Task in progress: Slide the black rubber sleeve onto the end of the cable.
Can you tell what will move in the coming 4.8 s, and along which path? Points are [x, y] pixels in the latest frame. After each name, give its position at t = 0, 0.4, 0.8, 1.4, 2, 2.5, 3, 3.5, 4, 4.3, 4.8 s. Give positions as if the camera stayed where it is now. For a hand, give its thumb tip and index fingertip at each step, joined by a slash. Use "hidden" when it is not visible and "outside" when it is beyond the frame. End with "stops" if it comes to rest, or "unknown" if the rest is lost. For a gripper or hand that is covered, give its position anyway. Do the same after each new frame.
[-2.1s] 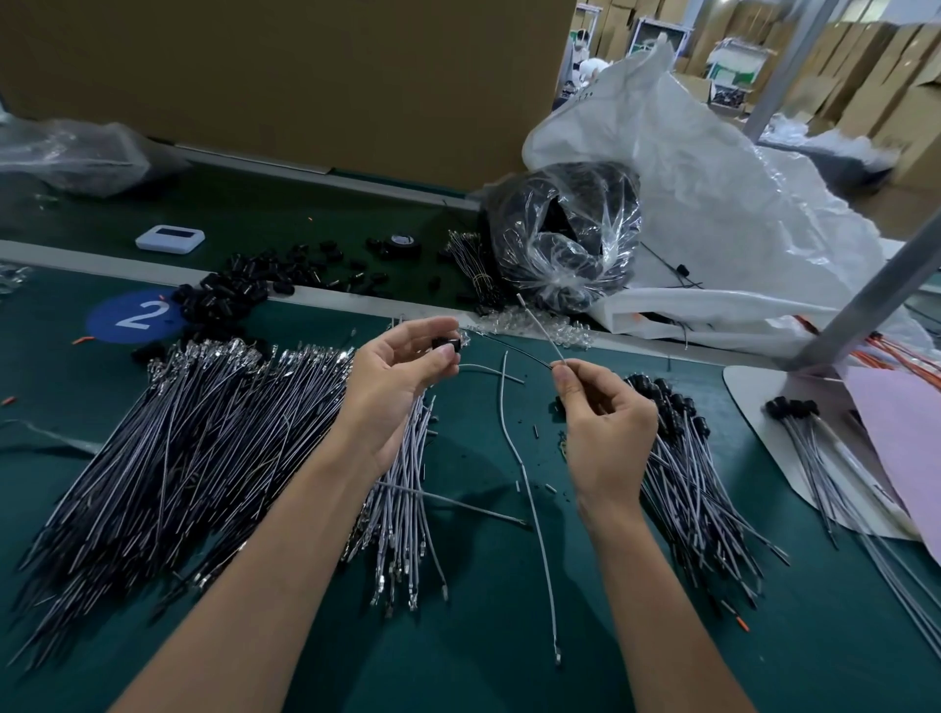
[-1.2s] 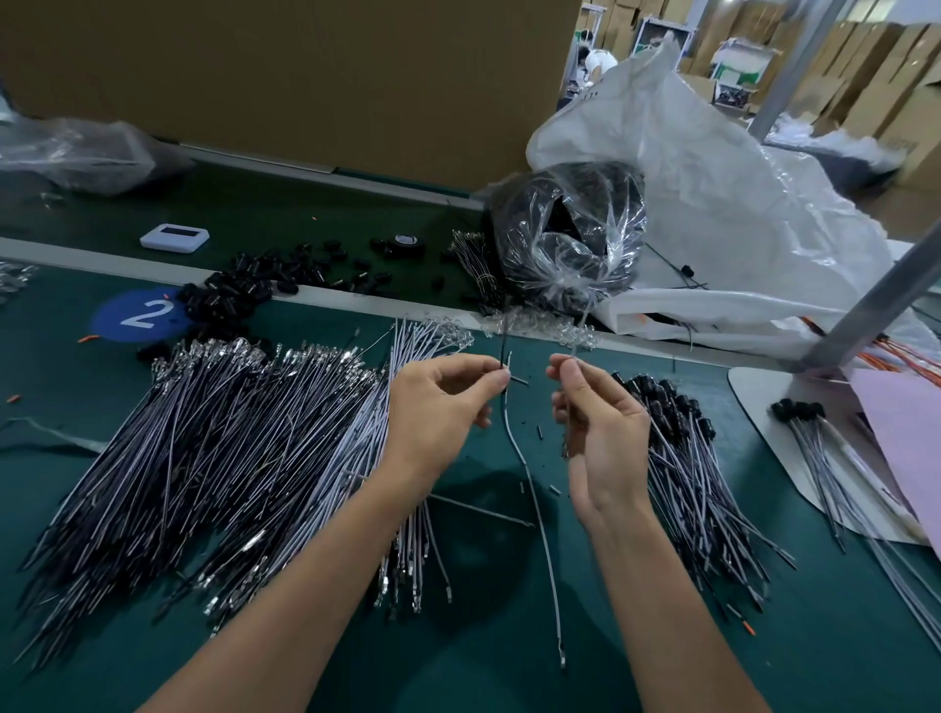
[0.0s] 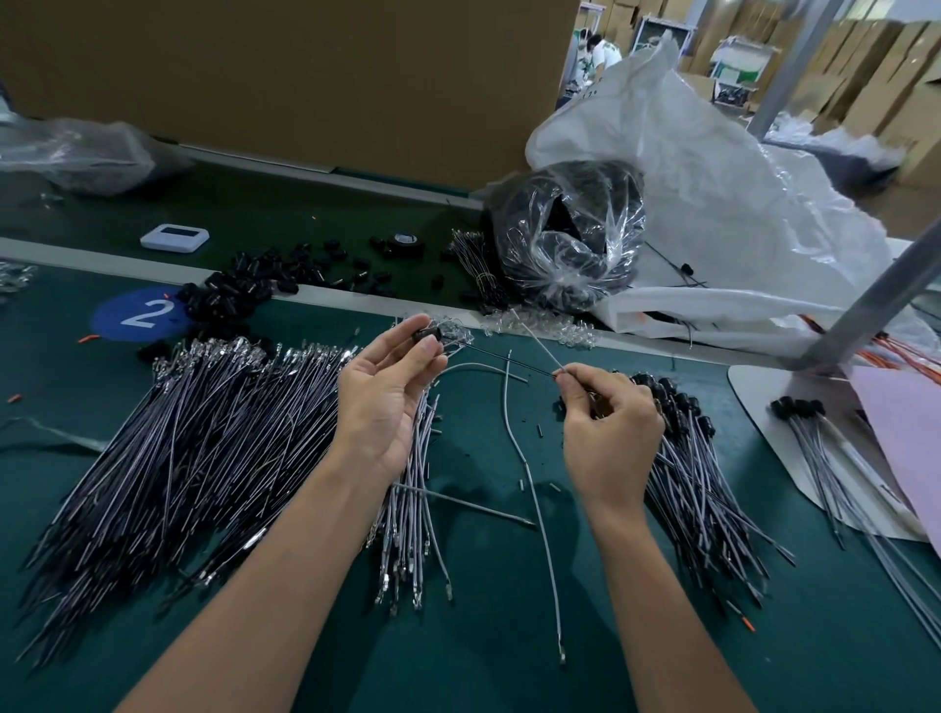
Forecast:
white and black cable pair: [565, 373] [568, 374] [564, 374] [552, 380] [520, 392] [522, 394] [526, 395] [537, 401] [535, 399] [474, 357] [475, 377]
black rubber sleeve: [428, 335] [428, 337] [439, 343] [464, 361] [467, 363] [443, 349] [456, 353] [498, 383] [503, 384] [527, 379] [557, 365]
left hand: [436, 348]/[432, 321] [436, 350]/[432, 324] [447, 357]/[443, 329] [474, 374]/[467, 343] [467, 358]/[468, 342] [436, 343]/[431, 337] [451, 347]/[447, 339] [499, 380]/[493, 366] [489, 361]/[497, 360] [411, 329]/[419, 330] [459, 330]/[493, 351]
right hand: [563, 370]/[562, 361] [566, 368]/[564, 360] [563, 368]/[562, 361] [552, 374]/[547, 368] [519, 389]/[513, 390] [520, 393]/[520, 382] [524, 389]/[524, 379] [501, 393]/[504, 372] [507, 393]/[508, 379] [530, 384]/[529, 376] [562, 362]/[546, 358]

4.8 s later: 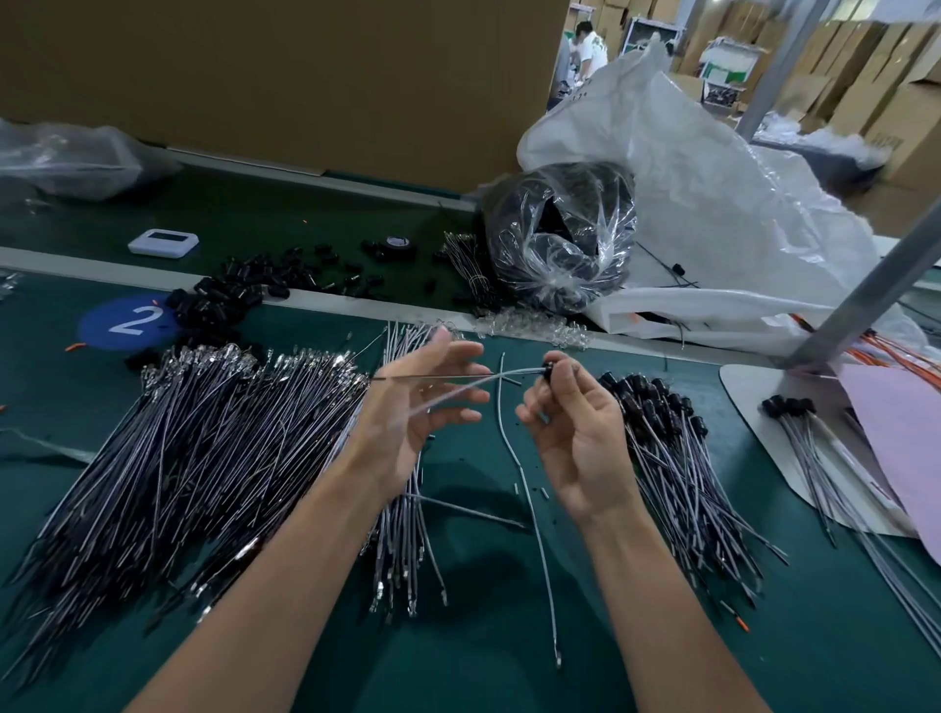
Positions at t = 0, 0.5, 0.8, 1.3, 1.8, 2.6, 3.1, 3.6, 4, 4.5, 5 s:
white and black cable pair: [468, 382] [519, 495] [506, 457] [508, 451] [508, 453] [503, 450] [499, 450] [493, 452] [496, 455] [509, 451] [502, 453]
black rubber sleeve: [550, 369] [515, 390] [481, 359] [494, 386] [482, 382] [475, 377] [475, 377] [473, 382] [475, 380] [495, 372] [484, 359]
left hand: [451, 335]/[486, 356] [523, 412]/[536, 382] [496, 382]/[505, 352] [503, 377]/[511, 364] [477, 356]/[477, 352] [463, 351]/[472, 343] [464, 353]/[475, 343] [466, 356]/[478, 350] [475, 357]/[482, 353] [510, 403]/[509, 361] [501, 383]/[503, 347]
right hand: [554, 365]/[539, 362] [521, 379]/[480, 418] [490, 402]/[480, 402] [483, 405]/[477, 405] [475, 405]/[480, 408] [475, 406]/[477, 417] [474, 406]/[474, 419] [471, 403]/[467, 408] [473, 402]/[464, 403] [496, 399]/[487, 394] [483, 398]/[475, 397]

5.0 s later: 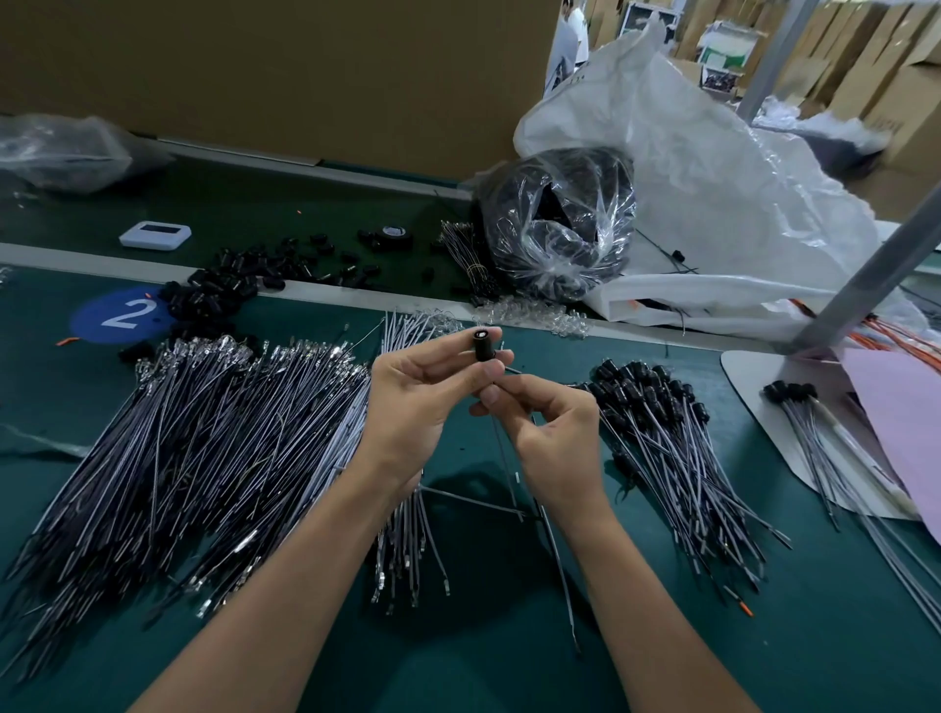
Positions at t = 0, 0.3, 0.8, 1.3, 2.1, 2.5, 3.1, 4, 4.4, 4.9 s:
white and black cable pair: [503, 441] [505, 439] [496, 439] [487, 438] [454, 487] [462, 493] [446, 478] [439, 494] [438, 499] [442, 491]
black rubber sleeve: [484, 345] [492, 351] [484, 339] [480, 344] [477, 372] [493, 379] [499, 376] [509, 402] [510, 410] [511, 401]
small clear plastic piece: hidden hidden hidden hidden hidden hidden [498, 348] [525, 398] [522, 406] hidden
left hand: [501, 370]/[502, 333] [508, 377]/[509, 337] [506, 366]/[501, 323] [502, 365]/[499, 329] [489, 393]/[485, 374] [504, 396]/[506, 381] [506, 394]/[506, 378] [507, 413]/[511, 387] [508, 422]/[517, 402] [510, 408]/[520, 394]
right hand: [483, 386]/[475, 385] [484, 386]/[475, 398] [472, 392]/[472, 407] [469, 412]/[476, 429] [578, 332]/[563, 313] [561, 328]/[578, 314] [497, 351]/[496, 336] [529, 397]/[528, 396] [524, 402]/[520, 400] [518, 398]/[517, 390]

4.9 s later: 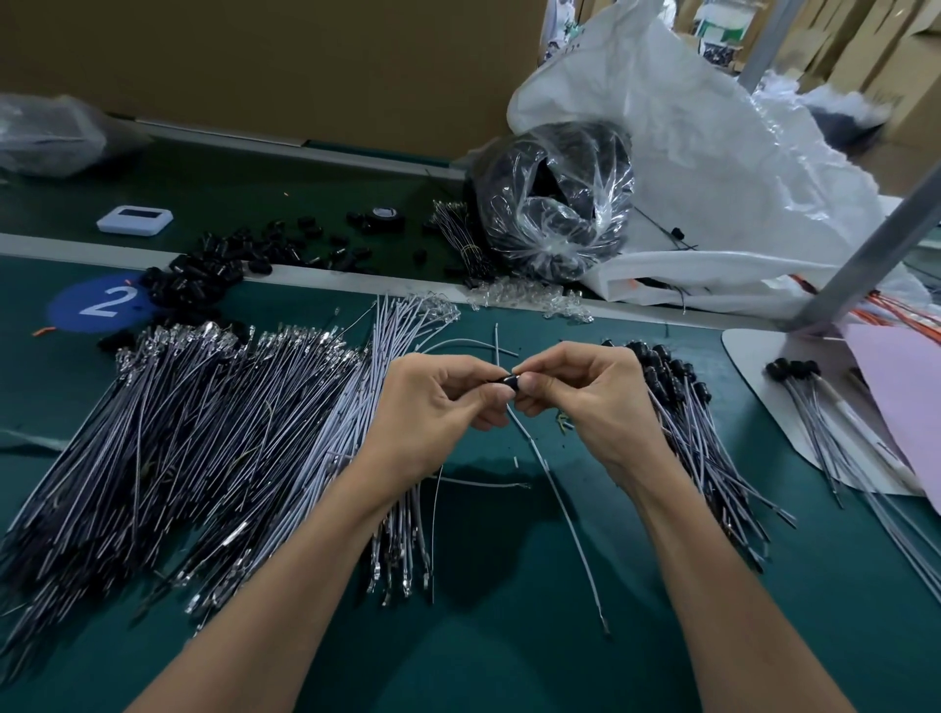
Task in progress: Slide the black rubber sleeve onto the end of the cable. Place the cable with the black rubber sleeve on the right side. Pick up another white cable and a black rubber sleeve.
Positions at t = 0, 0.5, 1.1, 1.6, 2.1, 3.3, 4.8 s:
white and black cable pair: [438, 478] [495, 386] hidden hidden hidden hidden hidden
black rubber sleeve: [507, 384] [600, 330] hidden hidden hidden hidden hidden
white cable: [465, 482] [465, 482] [465, 482] [510, 351] [501, 350] [527, 379] [506, 386]
thin black cable: hidden hidden hidden hidden hidden [522, 387] [499, 384]
left hand: [506, 391]/[517, 376] [436, 307]/[476, 328] [323, 290]/[389, 315] [464, 327]/[480, 353] [465, 328]/[449, 287] [489, 393]/[521, 383] [350, 259]/[345, 262]
right hand: [515, 381]/[514, 372] [621, 324]/[606, 318] [483, 439]/[483, 424] [509, 343]/[511, 343] [502, 362]/[498, 350] [518, 360]/[513, 360] [503, 374]/[496, 372]

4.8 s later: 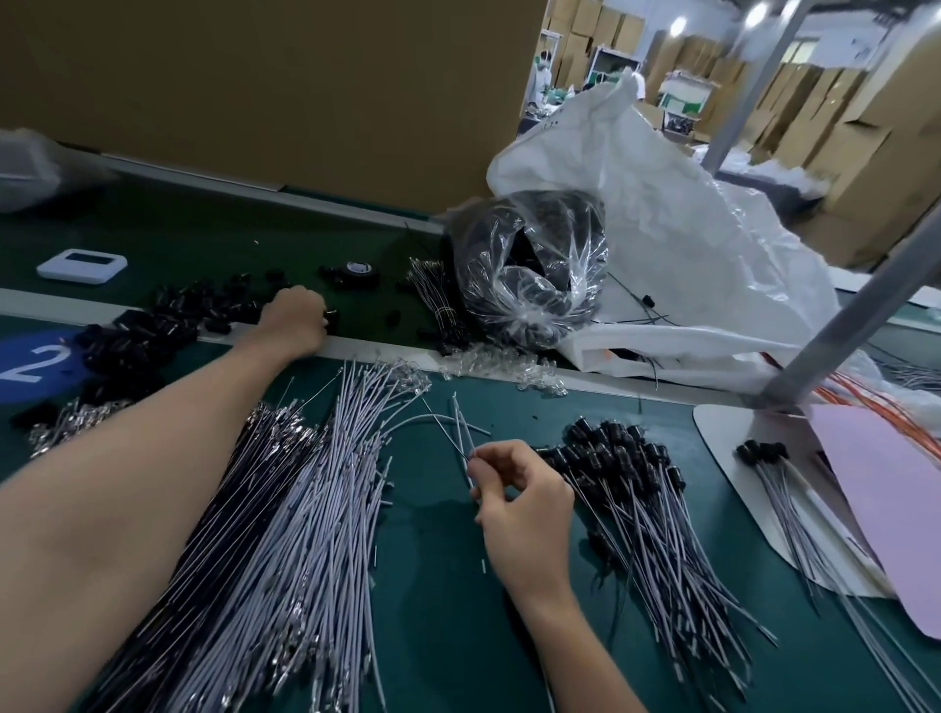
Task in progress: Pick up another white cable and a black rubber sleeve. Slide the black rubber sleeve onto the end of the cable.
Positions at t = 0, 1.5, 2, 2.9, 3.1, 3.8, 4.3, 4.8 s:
white cable: [476, 473] [501, 447] [505, 447] [517, 435] [517, 436] [504, 441] [513, 447] [505, 460]
thin black cable: [469, 473] [497, 452] [502, 455] [511, 444] [511, 445] [501, 450] [513, 463] [502, 467]
black rubber sleeve: hidden [414, 426] [416, 428] [423, 431] [432, 436] [444, 439] [439, 432] [455, 448]
left hand: [319, 318]/[313, 319] [415, 434]/[416, 408] [415, 434]/[419, 411] [422, 441]/[423, 415] [433, 445]/[433, 421] [435, 434]/[441, 431] [428, 429]/[432, 421] [448, 446]/[449, 438]
right hand: [473, 461]/[466, 462] [509, 450]/[497, 445] [515, 452]/[501, 447] [523, 444]/[512, 441] [522, 445]/[510, 442] [505, 447]/[496, 441] [517, 449]/[504, 436] [494, 454]/[482, 443]

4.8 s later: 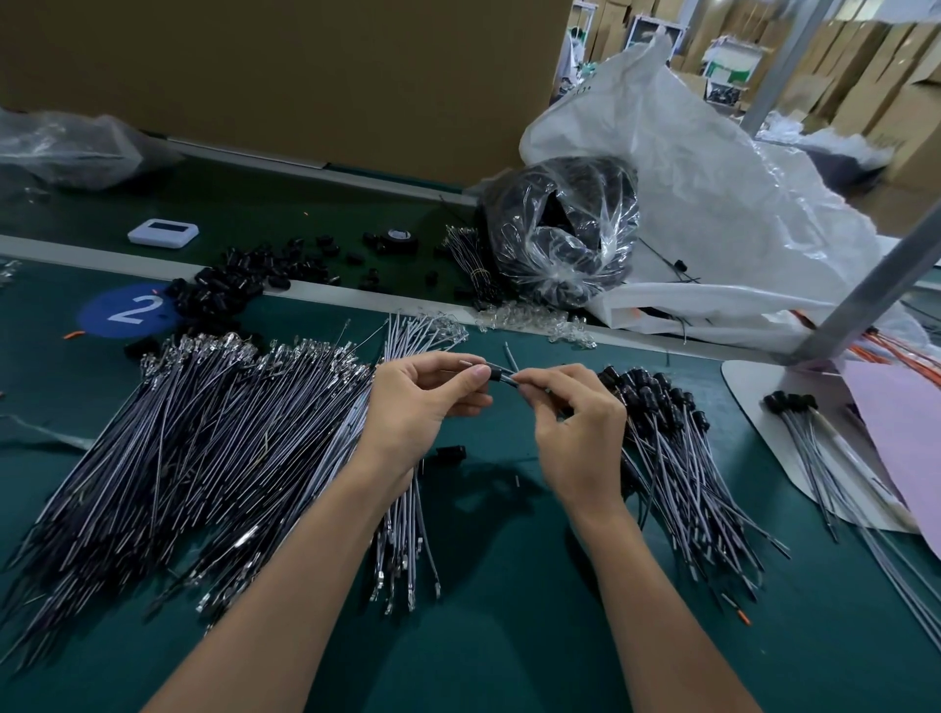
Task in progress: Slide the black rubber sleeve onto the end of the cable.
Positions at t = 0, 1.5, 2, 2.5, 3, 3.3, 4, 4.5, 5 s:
white cable: [537, 391] [575, 468] [497, 464] [498, 456] [501, 457] [501, 458] [473, 465] [479, 463] [485, 459]
thin black cable: [534, 395] [595, 461] [510, 467] [498, 463] [501, 464] [501, 465] [501, 468] [507, 466] [513, 466]
black rubber sleeve: [493, 373] [584, 351] [486, 376] [483, 370] [478, 374] [478, 374] [476, 368] stops
left hand: [486, 372]/[487, 365] [418, 315]/[458, 350] [489, 372]/[499, 359] [487, 366]/[488, 343] [486, 358]/[482, 351] [490, 358]/[482, 352] [471, 351]/[475, 346] [480, 355]/[473, 346] [464, 352]/[474, 346]
right hand: [526, 384]/[516, 373] [590, 347]/[556, 349] [484, 392]/[495, 383] [475, 395]/[468, 394] [476, 400]/[470, 397] [475, 399]/[470, 395] [476, 397]/[472, 407] [477, 396]/[473, 398] [484, 389]/[474, 396]

